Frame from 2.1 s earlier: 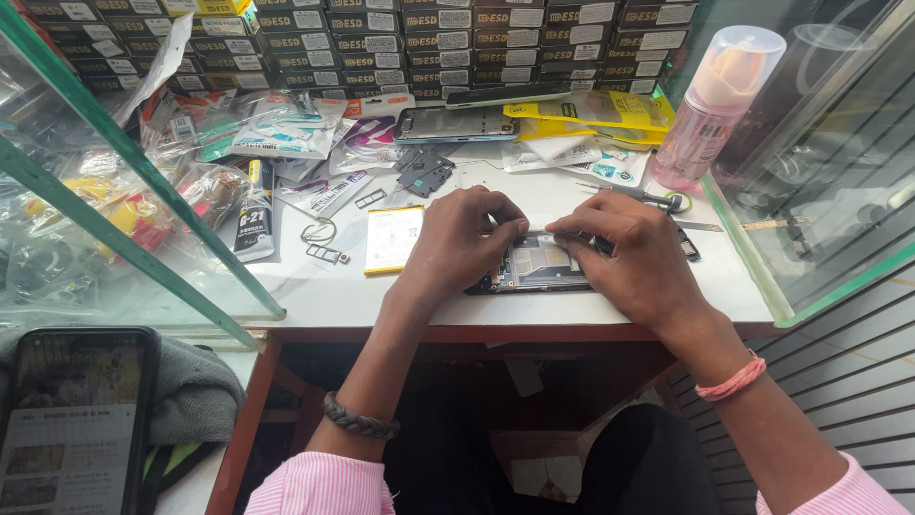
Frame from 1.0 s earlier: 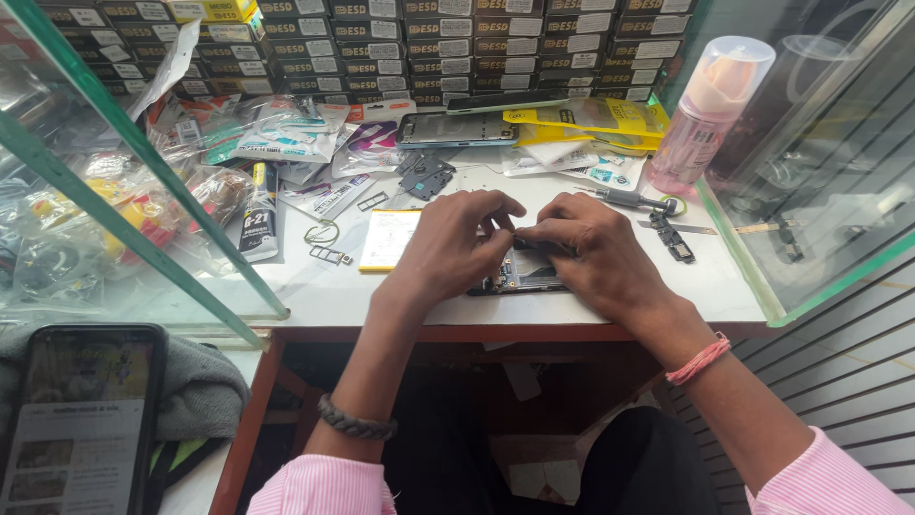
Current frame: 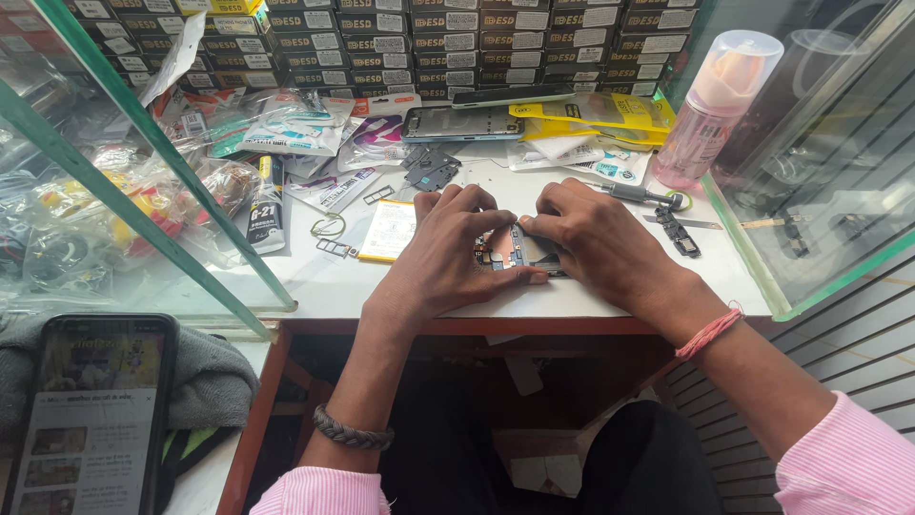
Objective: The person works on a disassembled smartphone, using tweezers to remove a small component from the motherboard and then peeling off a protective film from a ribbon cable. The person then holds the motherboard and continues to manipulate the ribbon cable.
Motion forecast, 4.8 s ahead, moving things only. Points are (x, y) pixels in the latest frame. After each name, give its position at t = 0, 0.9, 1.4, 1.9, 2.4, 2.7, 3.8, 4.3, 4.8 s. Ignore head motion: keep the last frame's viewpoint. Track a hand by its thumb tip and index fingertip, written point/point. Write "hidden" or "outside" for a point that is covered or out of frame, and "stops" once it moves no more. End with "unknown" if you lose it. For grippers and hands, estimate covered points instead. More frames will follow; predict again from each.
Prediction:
opened smartphone chassis: (535, 252) (548, 250) (549, 251) (554, 250) (559, 249) stops
left hand: (545, 289)/(514, 228) (544, 292)/(514, 228) (546, 293)/(513, 229) (545, 293)/(513, 230) (546, 293)/(515, 228) (548, 294)/(514, 227) (551, 211)/(543, 213) (574, 217)/(579, 214) (568, 199)/(569, 197)
right hand: (555, 248)/(523, 225) (583, 240)/(557, 228) (595, 241)/(563, 227) (609, 242)/(576, 225) (632, 234)/(601, 224) (626, 227)/(609, 211) (599, 217)/(603, 209) (599, 217)/(609, 210) (602, 217)/(611, 209)

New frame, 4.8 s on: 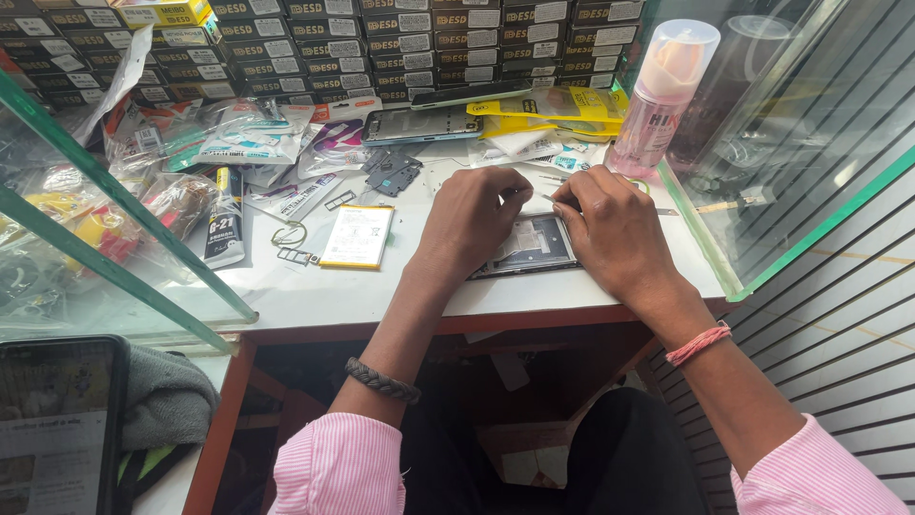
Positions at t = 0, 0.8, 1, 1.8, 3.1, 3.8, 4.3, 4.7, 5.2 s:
opened smartphone chassis: (525, 243) (514, 247) (515, 247) (522, 239) (524, 245) (514, 245) (515, 247) (521, 234) (518, 223)
left hand: (524, 194)/(526, 191) (516, 416)/(515, 404) (504, 368)/(509, 351) (560, 272)/(552, 234) (517, 279)/(513, 266) (487, 241)/(500, 236) (485, 279)/(479, 269) (490, 269)/(486, 258) (475, 254)/(475, 253)
right hand: (558, 209)/(565, 201) (560, 209)/(565, 201) (559, 211)/(566, 203) (562, 211)/(561, 201) (569, 208)/(570, 194) (566, 214)/(567, 201) (566, 210)/(570, 203) (571, 197)/(577, 185) (566, 192)/(574, 178)

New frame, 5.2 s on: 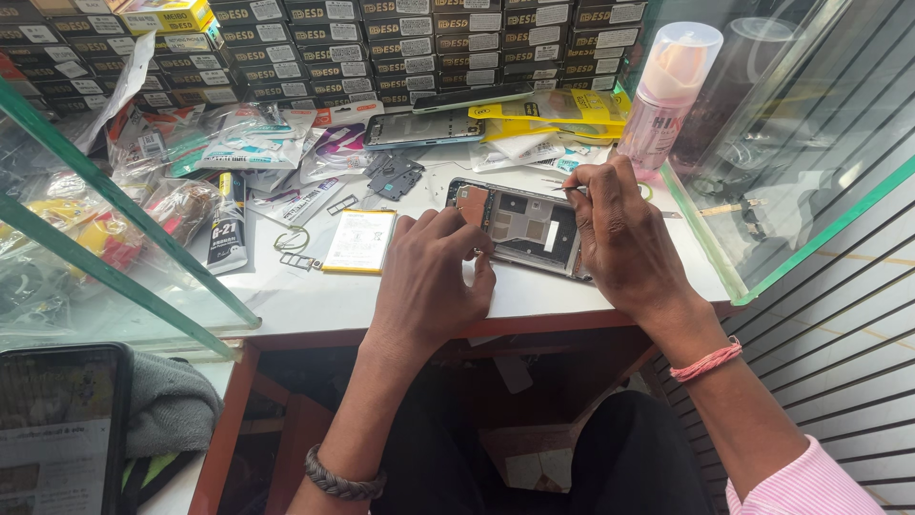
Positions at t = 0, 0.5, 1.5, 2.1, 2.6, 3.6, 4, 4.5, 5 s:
opened smartphone chassis: (523, 227) (526, 231) (523, 233) (523, 229) (521, 237) (516, 248) stops
white phone battery with yellow edges: (359, 242) (359, 242) (359, 242) (359, 242) (379, 228) (388, 230) (339, 240) stops
left hand: (480, 259)/(480, 257) (487, 266)/(506, 253) (509, 249)/(508, 222) (458, 214)/(451, 195) (399, 240)/(349, 225) (379, 186)/(371, 184) (494, 222)/(499, 201) (482, 216)/(480, 203) (468, 208)/(463, 202)
right hand: (572, 196)/(580, 181) (570, 203)/(580, 190) (526, 257)/(531, 220) (522, 274)/(548, 205) (528, 270)/(545, 203) (542, 228)/(555, 182) (529, 247)/(520, 183) (506, 240)/(505, 214) (488, 210)/(490, 201)

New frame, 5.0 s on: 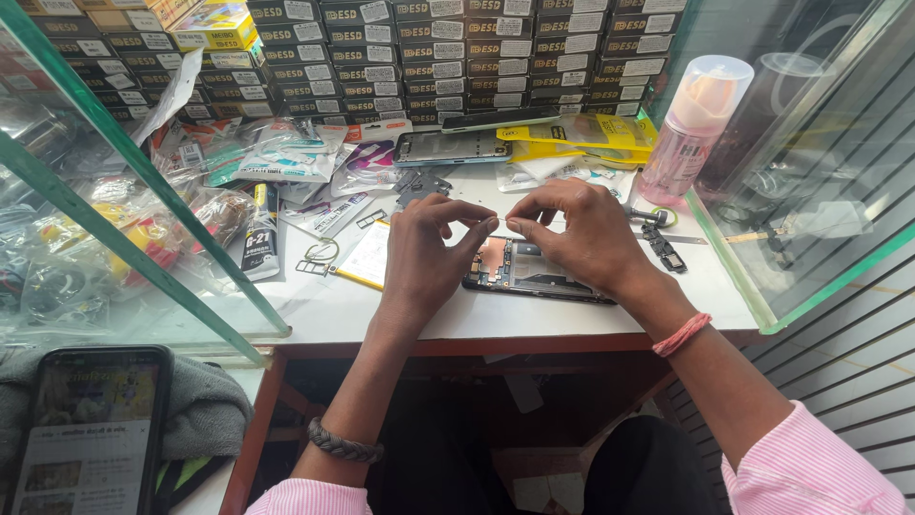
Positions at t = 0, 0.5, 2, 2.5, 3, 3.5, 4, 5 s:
phone motherboard with copper shield: (490, 262) (490, 262) (499, 243) (495, 263) (503, 247) (511, 226) (496, 199) (521, 213)
left hand: (494, 226)/(490, 219) (465, 257)/(467, 225) (490, 250)/(488, 209) (479, 268)/(494, 226) (497, 254)/(487, 215) (519, 234)/(491, 223) (493, 204)/(479, 203) (535, 238)/(521, 222)
right hand: (513, 228)/(516, 219) (513, 239)/(516, 230) (519, 232)/(524, 222) (517, 244)/(521, 233) (527, 223)/(525, 220) (528, 223)/(528, 219) (551, 189)/(552, 189) (545, 197)/(542, 205)

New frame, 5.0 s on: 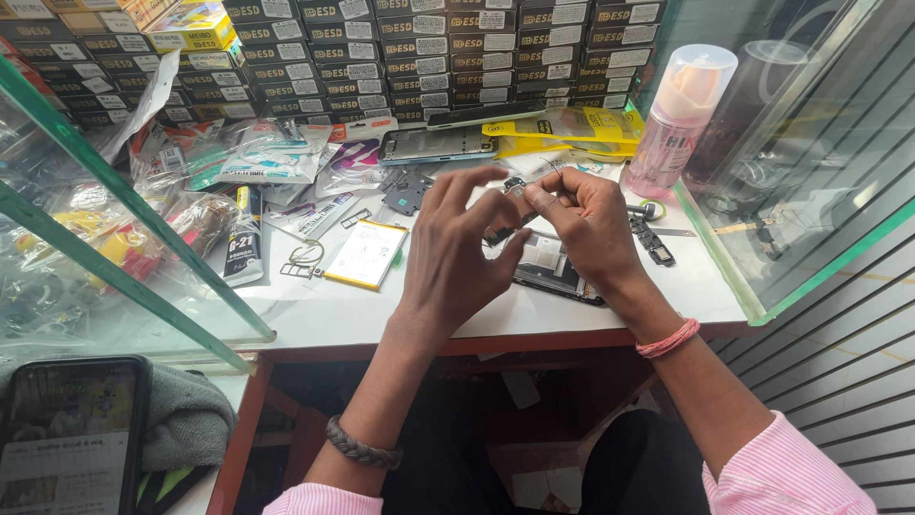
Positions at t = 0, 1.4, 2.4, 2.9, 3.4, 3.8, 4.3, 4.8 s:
phone motherboard with copper shield: (508, 207) (464, 209) (477, 210) (498, 219) (508, 233) (508, 234) (506, 234) (499, 238)
left hand: (521, 233)/(507, 217) (506, 198)/(505, 195) (511, 209)/(505, 207) (505, 208)/(491, 179) (513, 214)/(515, 204) (513, 211)/(507, 200) (509, 210)/(505, 204) (496, 214)/(499, 208)
right hand: (531, 190)/(529, 199) (523, 215)/(521, 234) (527, 211)/(528, 188) (530, 189)/(537, 191) (522, 195)/(528, 196) (524, 197)/(527, 197) (519, 201)/(523, 200) (512, 210)/(519, 206)

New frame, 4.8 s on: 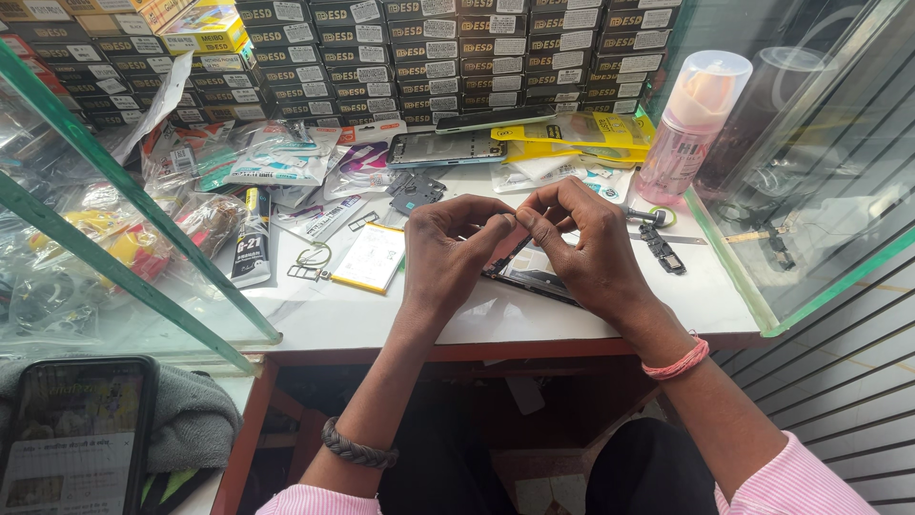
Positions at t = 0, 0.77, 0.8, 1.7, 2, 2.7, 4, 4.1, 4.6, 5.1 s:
left hand: (504, 220)/(507, 214) (519, 219)/(519, 208) (519, 218)/(519, 207) (519, 219)/(514, 196) (518, 217)/(515, 192) (520, 219)/(519, 195) (520, 221)/(521, 196) stops

